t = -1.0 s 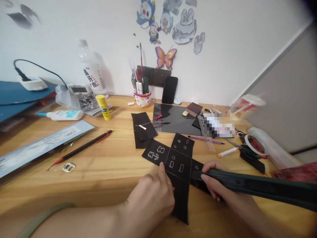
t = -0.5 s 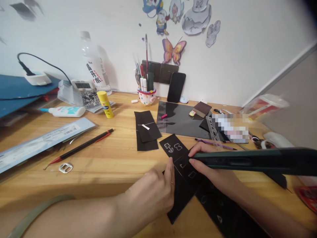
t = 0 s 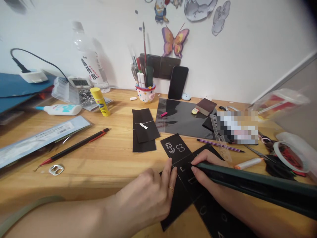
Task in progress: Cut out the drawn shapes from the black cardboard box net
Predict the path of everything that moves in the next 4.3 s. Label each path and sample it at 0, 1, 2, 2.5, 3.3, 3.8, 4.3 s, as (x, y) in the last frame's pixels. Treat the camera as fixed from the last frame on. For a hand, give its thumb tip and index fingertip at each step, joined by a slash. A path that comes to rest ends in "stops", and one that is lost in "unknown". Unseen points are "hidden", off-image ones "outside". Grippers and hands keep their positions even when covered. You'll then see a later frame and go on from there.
black cardboard box net with drawn shapes: (189, 176) (188, 174) (190, 175) (212, 217) (196, 196) stops
dark green utility knife: (258, 186) (253, 196) hidden (315, 185) outside outside outside
left hand: (165, 188)/(178, 171) (161, 186)/(177, 170) (160, 186)/(176, 171) (181, 205)/(182, 197) (179, 200)/(175, 199) (181, 201)/(172, 200) (173, 195)/(181, 197)

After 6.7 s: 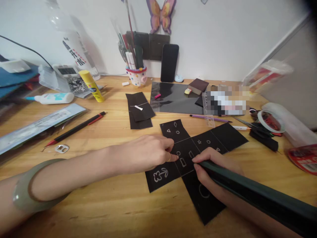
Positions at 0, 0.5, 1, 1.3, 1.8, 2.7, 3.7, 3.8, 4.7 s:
black cardboard box net with drawn shapes: (187, 157) (187, 157) (187, 157) (188, 157) (189, 152) (188, 146) (185, 149) stops
dark green utility knife: (258, 195) (258, 195) (260, 197) (262, 197) (298, 171) outside (240, 141) (238, 142) (231, 145)
left hand: (175, 158)/(173, 157) (168, 159)/(176, 158) (168, 159)/(176, 159) (168, 159)/(176, 158) (175, 159)/(177, 148) (174, 157)/(177, 145) (167, 144)/(175, 152) (167, 144)/(175, 151) (166, 144)/(174, 150)
right hand: (198, 163)/(196, 166) (198, 163)/(197, 166) (199, 164)/(200, 170) (201, 165)/(200, 169) (214, 142)/(215, 143) (219, 138)/(218, 139) (192, 143)/(191, 145) (192, 142)/(190, 144) (195, 140)/(190, 143)

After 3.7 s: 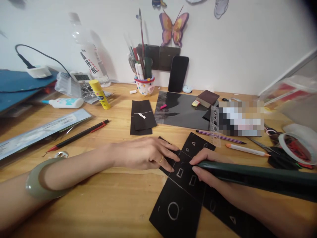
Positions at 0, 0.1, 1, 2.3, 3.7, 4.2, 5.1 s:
dark green utility knife: (258, 178) (254, 179) (244, 183) (244, 186) (307, 201) (309, 227) (303, 227)
left hand: (167, 165)/(175, 175) (167, 165)/(176, 174) (166, 164)/(174, 171) (165, 163)/(173, 172) (177, 196)/(185, 166) (177, 189)/(183, 168) (177, 188)/(184, 166)
right hand: (195, 167)/(194, 169) (195, 166)/(194, 169) (199, 165)/(193, 169) (201, 169)/(197, 172) (201, 171)/(198, 172) (202, 174)/(202, 176) (205, 177)/(206, 181)

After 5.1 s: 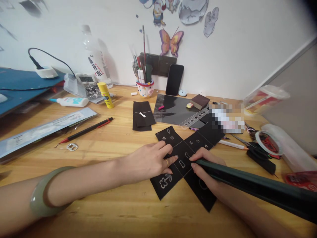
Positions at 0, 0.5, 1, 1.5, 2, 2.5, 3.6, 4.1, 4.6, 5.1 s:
black cardboard box net with drawn shapes: (184, 159) (184, 159) (184, 159) (184, 159) (172, 161) (171, 162) (168, 159) stops
dark green utility knife: (255, 186) (258, 188) (257, 188) (274, 189) hidden (277, 178) (256, 185) (253, 186) (252, 184) (270, 182)
left hand: (172, 172)/(178, 155) (172, 172)/(178, 155) (172, 172)/(178, 156) (172, 172)/(177, 156) (171, 178)/(164, 173) (172, 186)/(172, 175) (174, 192)/(178, 176) (176, 193)/(178, 175) stops
right hand: (195, 162)/(195, 165) (197, 165)/(196, 168) (197, 165)/(198, 168) (198, 164)/(197, 167) (202, 159)/(200, 156) (191, 158)/(188, 156) (189, 160)/(186, 162) (189, 162)/(187, 164) (191, 164)/(190, 166) (194, 158)/(192, 159)

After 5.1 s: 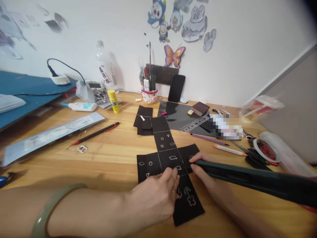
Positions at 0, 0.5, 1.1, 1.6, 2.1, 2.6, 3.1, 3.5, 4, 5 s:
black cardboard box net with drawn shapes: (171, 163) (167, 150) (166, 150) (197, 117) (173, 129) (179, 143) (181, 146) (181, 145) (184, 150) (184, 149)
dark green utility knife: (258, 180) (228, 188) (239, 212) stops
left hand: (179, 193)/(180, 178) (169, 172)/(173, 163) (171, 177)/(173, 168) (185, 167)/(183, 184) (178, 146)/(175, 139) (185, 163)/(184, 149) (185, 166)/(184, 155) (184, 156)/(182, 144) (186, 165)/(187, 146) (186, 167)/(192, 145)
right hand: (196, 162)/(194, 164) (227, 154)/(212, 148) (188, 144)/(188, 141) (234, 119)/(228, 117) (204, 133)/(217, 123) (194, 140)/(191, 141) (193, 141)/(190, 144) (193, 139)/(192, 140) (188, 154)/(186, 143) (187, 153)/(179, 137)

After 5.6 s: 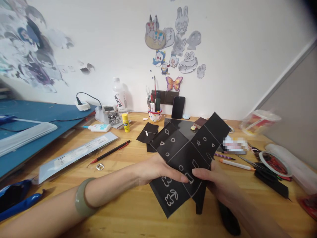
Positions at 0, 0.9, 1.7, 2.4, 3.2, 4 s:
black cardboard box net with drawn shapes: (188, 166) (182, 146) (185, 151) (185, 153) (185, 150) (188, 151)
left hand: (188, 179)/(196, 164) (185, 156)/(186, 150) (188, 160)/(189, 156) (188, 162)/(188, 162) (187, 161)/(187, 156) (188, 161)/(186, 150)
right hand: (191, 169)/(186, 152) (191, 161)/(191, 150) (188, 161)/(189, 160) (189, 161)/(189, 162) (191, 161)/(189, 161) (192, 163)/(190, 165)

